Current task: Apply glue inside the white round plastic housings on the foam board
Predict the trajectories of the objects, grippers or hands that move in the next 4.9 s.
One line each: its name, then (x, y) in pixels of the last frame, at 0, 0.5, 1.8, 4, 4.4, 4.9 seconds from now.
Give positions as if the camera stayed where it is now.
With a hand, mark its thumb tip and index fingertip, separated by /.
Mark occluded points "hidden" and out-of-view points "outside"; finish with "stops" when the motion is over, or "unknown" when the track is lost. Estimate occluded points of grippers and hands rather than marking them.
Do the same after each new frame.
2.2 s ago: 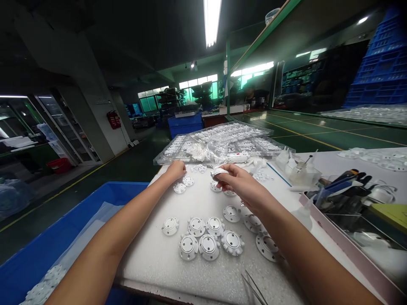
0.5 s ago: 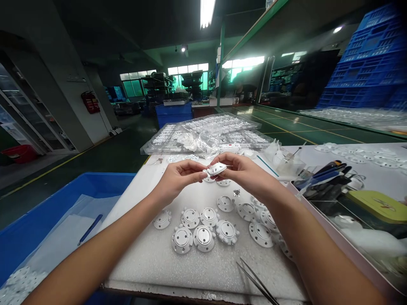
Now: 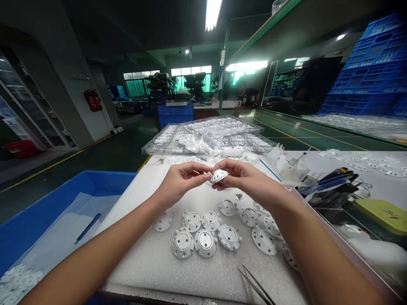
white round plastic housing: (219, 176) (218, 175) (208, 186) (212, 195) stops
translucent glue squeeze bottle: hidden hidden (321, 227) (295, 219) (272, 173) (256, 199)
left hand: (211, 178)/(213, 171) (211, 176)/(214, 170) (211, 179)/(208, 178) (215, 189)/(212, 189) (215, 191)/(213, 190) (214, 193)/(212, 193)
right hand: (216, 177)/(212, 172) (214, 175)/(212, 172) (305, 214)/(325, 209) (289, 214)/(304, 208) (267, 181)/(273, 168) (264, 197)/(276, 191)

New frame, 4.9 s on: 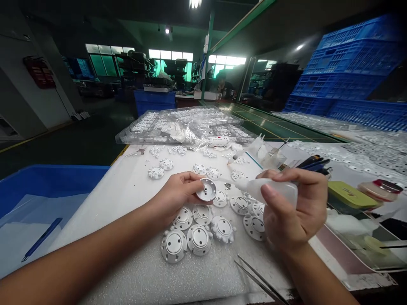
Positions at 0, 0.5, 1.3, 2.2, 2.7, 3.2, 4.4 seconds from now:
white round plastic housing: (206, 189) (205, 188) (211, 192) (224, 209) (221, 203) (227, 216) (225, 219)
translucent glue squeeze bottle: (272, 191) (253, 190) (280, 170) (282, 209) (282, 203) stops
thin black applicator stick: (391, 247) (391, 247) (391, 247) (391, 247) (398, 244) (399, 252) hidden
left hand: (207, 184)/(205, 184) (207, 183)/(204, 185) (208, 191)/(208, 184) (216, 208)/(230, 205) (218, 196)/(215, 189) (224, 210)/(226, 209) (225, 212)/(227, 212)
right hand: (271, 185)/(284, 179) (244, 187)/(256, 179) (278, 171)/(292, 166) (290, 209)/(306, 206) outside outside/(398, 245) unknown

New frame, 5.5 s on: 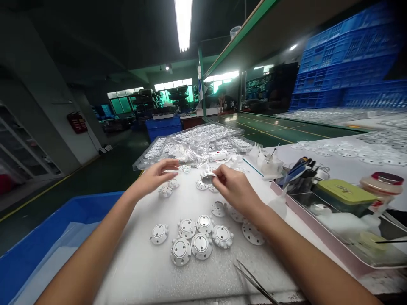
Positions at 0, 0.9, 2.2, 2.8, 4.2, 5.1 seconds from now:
white round plastic housing: (209, 177) (208, 181) (197, 188) (207, 200) (213, 212) (213, 211)
translucent glue squeeze bottle: (279, 206) (279, 206) hidden (277, 206) (254, 214) hidden
left hand: (181, 176)/(183, 164) (207, 172)/(206, 173) (198, 191)/(191, 188) (207, 197)/(198, 196) (214, 209)/(205, 205) (214, 208)/(204, 205)
right hand: (214, 178)/(215, 180) (216, 182)/(217, 187) (224, 193)/(228, 183) (267, 206)/(280, 209) (251, 205)/(260, 201) unknown

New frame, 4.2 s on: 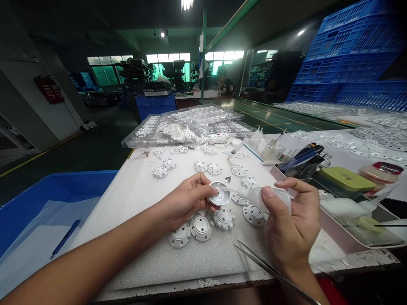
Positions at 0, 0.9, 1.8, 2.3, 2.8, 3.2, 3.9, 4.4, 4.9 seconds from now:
translucent glue squeeze bottle: (268, 198) hidden (282, 195) stops
thin black applicator stick: (389, 225) (389, 225) outside outside (404, 199) (253, 191) (338, 207) (396, 218) (392, 223)

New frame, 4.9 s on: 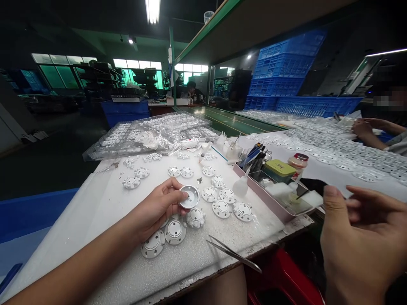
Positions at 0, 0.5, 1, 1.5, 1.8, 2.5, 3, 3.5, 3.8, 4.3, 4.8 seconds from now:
white round plastic housing: (189, 197) (189, 192) (204, 187) (204, 187) (208, 180) (195, 192) (194, 192) (190, 191) (188, 189) (189, 192) (189, 193)
translucent glue squeeze bottle: (240, 186) (240, 186) (240, 186) (240, 186) (240, 186) (240, 186) (240, 186) (242, 185) (242, 171) (233, 190) (229, 190)
left hand: (190, 193)/(180, 193) (188, 197)/(183, 192) (179, 154)/(175, 158) (185, 157)/(176, 158) (184, 153)/(178, 152) (195, 188)/(195, 190) (190, 198)/(196, 191) (191, 189)/(187, 182) (189, 187)/(184, 180) (189, 191)/(185, 184) (189, 192)/(184, 186)
right hand: (314, 189)/(339, 183) (197, 194)/(191, 188) (215, 190)/(211, 183) (214, 190)/(209, 184) (217, 184)/(212, 179) (202, 194)/(198, 189) (204, 197)/(201, 188) (238, 185)/(247, 184) (238, 175)/(243, 167) (230, 183)/(242, 181) (226, 184)/(236, 182)

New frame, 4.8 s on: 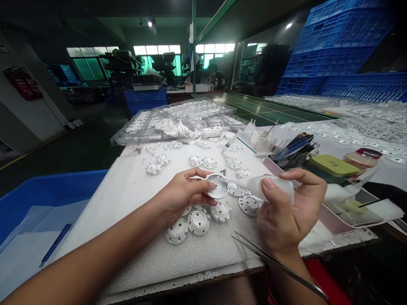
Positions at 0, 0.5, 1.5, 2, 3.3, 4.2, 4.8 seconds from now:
white round plastic housing: (216, 186) (217, 187) (226, 201) (233, 205) (230, 202) (236, 217) (235, 216)
translucent glue squeeze bottle: (270, 188) (269, 189) (290, 191) stops
thin black applicator stick: (368, 203) (368, 203) (368, 203) (368, 203) (327, 203) outside outside
left hand: (217, 185)/(210, 178) (217, 186)/(210, 179) (225, 206)/(224, 196) (222, 211)/(232, 204) (232, 199)/(224, 192) (239, 220)/(233, 208) (237, 215)/(231, 205)
right hand: (268, 181)/(281, 179) (269, 182)/(281, 179) (356, 201)/outside (376, 196)/(383, 193) (359, 206)/(345, 199) outside outside

